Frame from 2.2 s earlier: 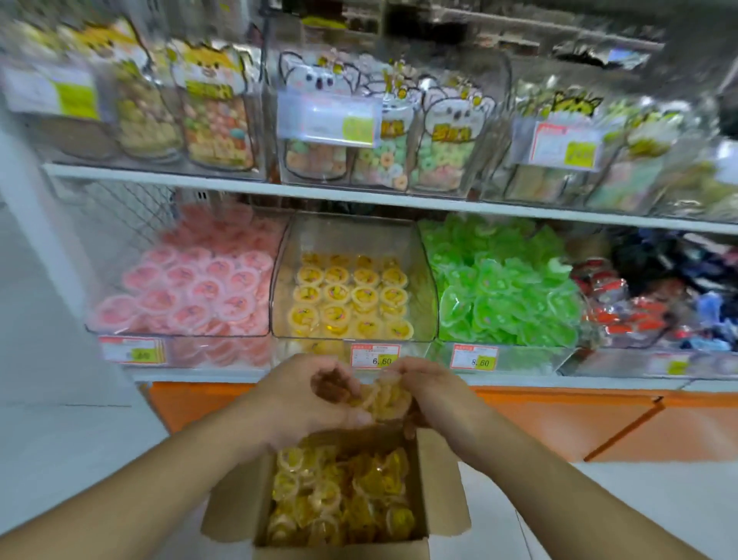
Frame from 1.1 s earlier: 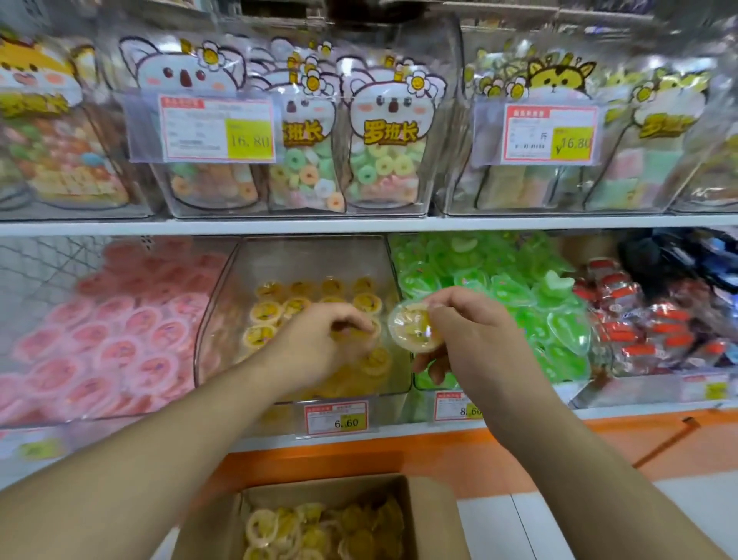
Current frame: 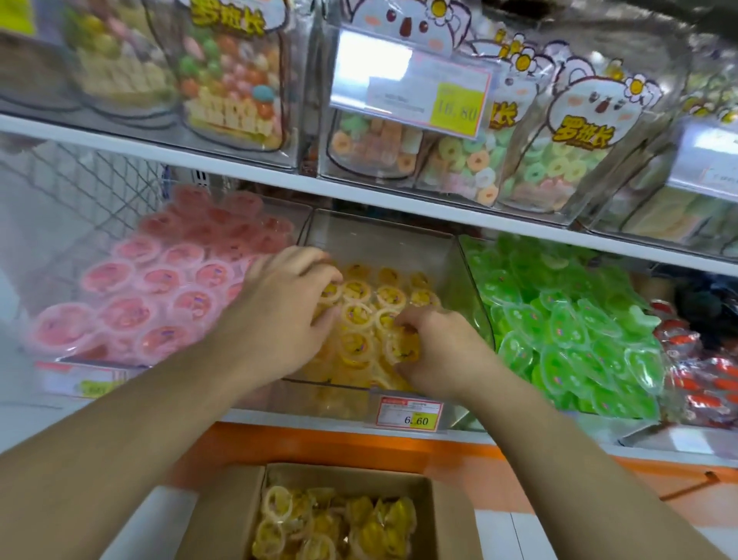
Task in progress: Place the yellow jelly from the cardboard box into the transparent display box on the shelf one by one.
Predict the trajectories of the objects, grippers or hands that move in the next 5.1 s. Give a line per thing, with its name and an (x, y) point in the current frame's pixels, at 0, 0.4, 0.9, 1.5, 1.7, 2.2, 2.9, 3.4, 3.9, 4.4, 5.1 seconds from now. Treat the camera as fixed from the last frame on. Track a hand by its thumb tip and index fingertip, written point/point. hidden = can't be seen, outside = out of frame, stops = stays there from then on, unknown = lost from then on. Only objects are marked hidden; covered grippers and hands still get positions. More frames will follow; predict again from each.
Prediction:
yellow jelly cup: (402, 344) (403, 349) (400, 353) hidden hidden hidden (436, 360) stops
yellow jelly cup: hidden hidden hidden hidden hidden hidden hidden (321, 555) (320, 553) (326, 546) (348, 494)
yellow jelly cup: hidden hidden hidden hidden hidden hidden hidden hidden hidden outside (392, 539)
yellow jelly cup: hidden hidden hidden hidden hidden hidden hidden hidden (363, 552) (378, 550) (444, 487)
left hand: (340, 307)/(342, 279) (332, 314)/(328, 284) (327, 322)/(331, 289) (312, 291)/(316, 275) (310, 291)/(314, 275) (311, 299)/(318, 279) (339, 557)/(326, 510) outside/(330, 521) outside/(331, 524) outside/(343, 522) (374, 548)/(366, 463)
right hand: (397, 366)/(393, 323) (391, 368)/(397, 329) (390, 372)/(395, 335) (343, 361)/(338, 326) (312, 368)/(306, 331) (329, 354)/(324, 315) outside/(367, 522) outside/(351, 532) outside/(348, 532) outside/(368, 557) (419, 517)/(428, 507)

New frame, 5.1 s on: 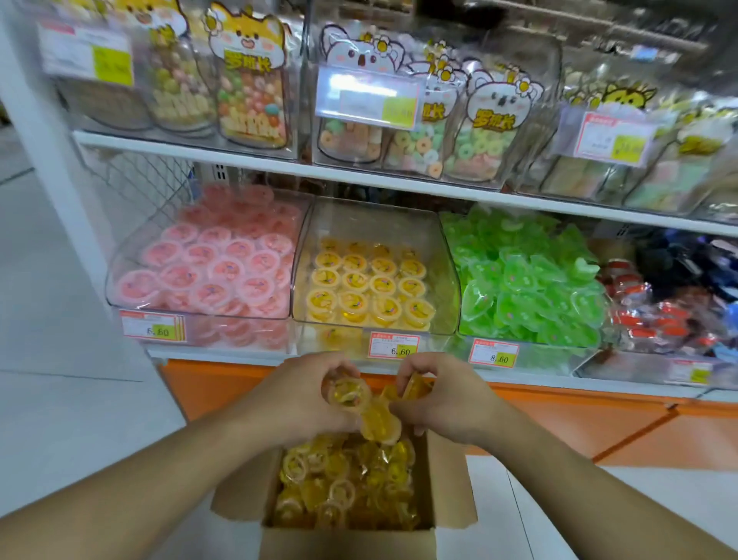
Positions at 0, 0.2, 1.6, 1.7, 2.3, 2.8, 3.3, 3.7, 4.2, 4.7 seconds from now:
yellow jelly cup: (347, 394) (351, 355) (384, 262) (379, 260) (363, 283) (341, 313) (335, 320) stops
yellow jelly cup: (379, 421) (390, 400) hidden hidden hidden hidden hidden (348, 279) (362, 295) (367, 316)
yellow jelly cup: (416, 387) (425, 363) hidden hidden hidden hidden hidden hidden (392, 287) (391, 304)
left hand: (366, 426)/(360, 376) (375, 392)/(367, 340) (359, 261)/(362, 267) (359, 259)/(359, 263) (340, 266)/(349, 252) (314, 276)/(315, 246) (316, 279)/(318, 251) stops
right hand: (399, 409)/(404, 399) (408, 384)/(414, 373) (379, 271)/(381, 244) (369, 282)/(372, 242) (368, 284)/(370, 273) (350, 313)/(351, 314) (343, 313)/(348, 310) (342, 285)/(355, 271) (363, 313)/(365, 285) (371, 333)/(357, 305)

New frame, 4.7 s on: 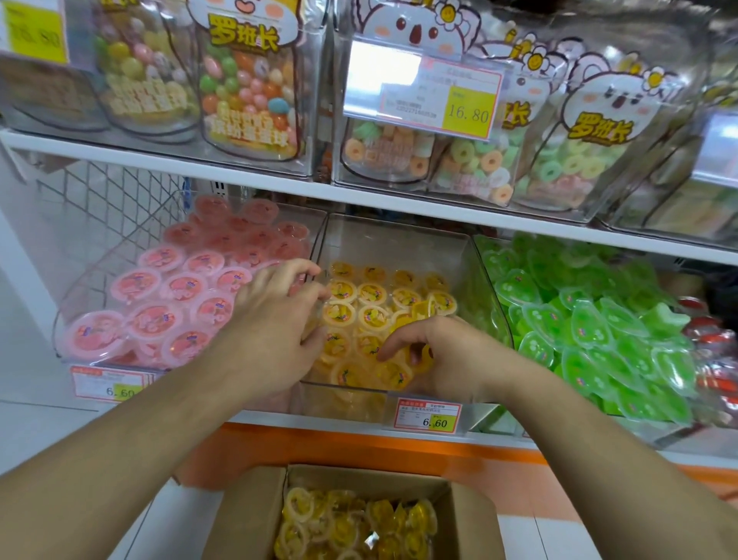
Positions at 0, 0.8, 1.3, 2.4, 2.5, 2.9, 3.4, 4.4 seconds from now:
yellow jelly cup: (422, 356) (405, 331) (412, 306) (458, 323) (458, 323) (458, 323) (458, 323) (441, 321)
left hand: (328, 326)/(331, 294) (329, 327)/(332, 297) (363, 319)/(369, 285) (450, 383)/(458, 367) (448, 379)/(462, 357) (440, 378)/(448, 363) (414, 381)/(416, 359) (440, 322)/(434, 310)
right hand: (397, 396)/(379, 356) (410, 342)/(392, 307) (418, 321)/(413, 283) (489, 303)/(473, 304) (490, 304)/(474, 305) stops

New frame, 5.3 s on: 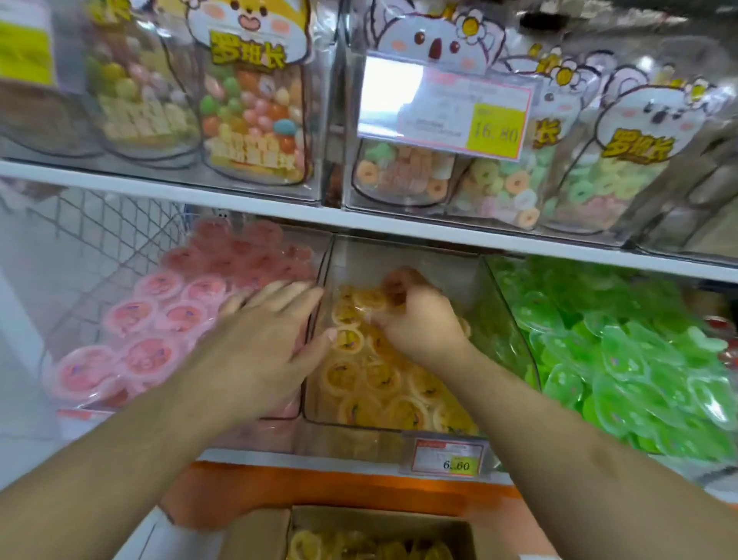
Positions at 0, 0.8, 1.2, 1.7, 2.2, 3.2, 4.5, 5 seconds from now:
yellow jelly cup: (375, 301) (351, 282) stops
yellow jelly cup: hidden hidden hidden hidden hidden outside (448, 402) (423, 359)
yellow jelly cup: hidden hidden hidden hidden hidden outside (366, 390) (366, 355)
left hand: (331, 327)/(322, 284) (329, 326)/(331, 280) (342, 334)/(336, 282) outside/(384, 539) outside/(331, 522) outside/(317, 537) (381, 430)/(375, 381) (377, 387)/(381, 346)
right hand: (365, 315)/(383, 289) (358, 312)/(343, 279) (371, 324)/(360, 283) outside/(414, 548) outside/(358, 557) outside (453, 365)/(434, 379) (393, 387)/(405, 352)

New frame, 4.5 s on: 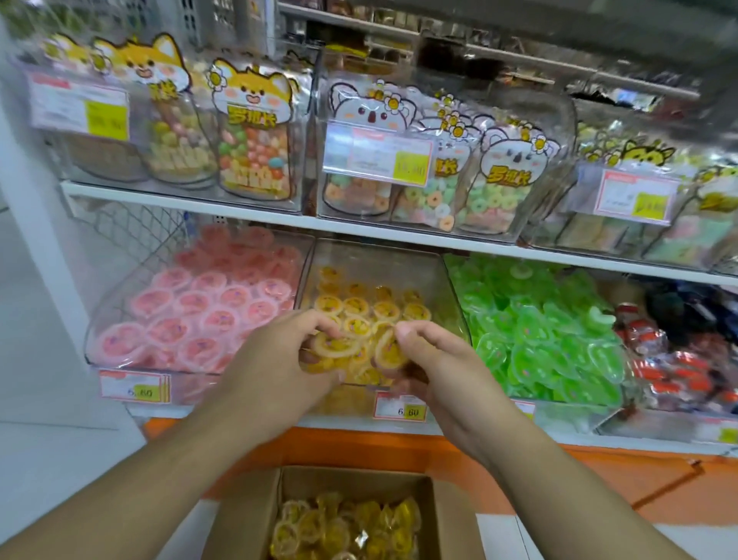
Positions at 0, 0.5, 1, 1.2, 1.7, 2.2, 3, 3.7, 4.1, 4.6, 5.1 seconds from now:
yellow jelly cup: (390, 350) (378, 327) (364, 286) (361, 280) stops
yellow jelly cup: (334, 345) (336, 325) (319, 313) (320, 313) (321, 315) (354, 312) (389, 284) stops
left hand: (346, 375)/(341, 340) (345, 349)/(347, 317) (323, 335)/(323, 303) (322, 335)/(323, 302) (325, 339)/(324, 305) (369, 332)/(362, 307) (401, 298)/(389, 281) (386, 297)/(396, 276) (388, 306)/(397, 276) (380, 424)/(389, 398) (299, 546)/(305, 503)
right hand: (397, 328)/(385, 340) (357, 348)/(367, 324) (349, 298)/(375, 278) (348, 289)/(368, 279) (365, 297)/(354, 276) (364, 334)/(373, 314) (447, 327)/(441, 310) (447, 327)/(443, 317) (445, 325)/(441, 310) (407, 432)/(403, 403) (323, 539)/(316, 497)

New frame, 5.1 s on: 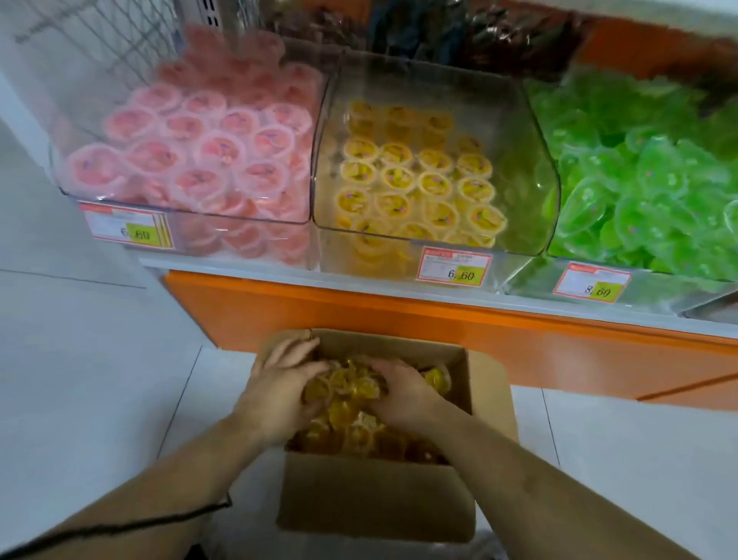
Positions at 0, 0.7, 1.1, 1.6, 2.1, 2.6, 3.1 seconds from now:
yellow jelly cup: hidden (322, 387) (352, 360) (423, 268) (486, 136) (483, 120) (488, 122)
yellow jelly cup: hidden (365, 385) (385, 354) (491, 282) (590, 124) (589, 97) (582, 119)
left hand: (332, 397)/(337, 362) (323, 401)/(333, 387) (361, 352)/(362, 358) (438, 319)/(442, 267) (499, 181)/(480, 138) (501, 131)/(479, 125) (472, 165)/(483, 135)
right hand: (356, 394)/(348, 358) (373, 395)/(360, 382) (367, 366)/(364, 339) (497, 293)/(470, 264) (572, 146)/(589, 117) (600, 110)/(574, 110) (582, 127)/(576, 125)

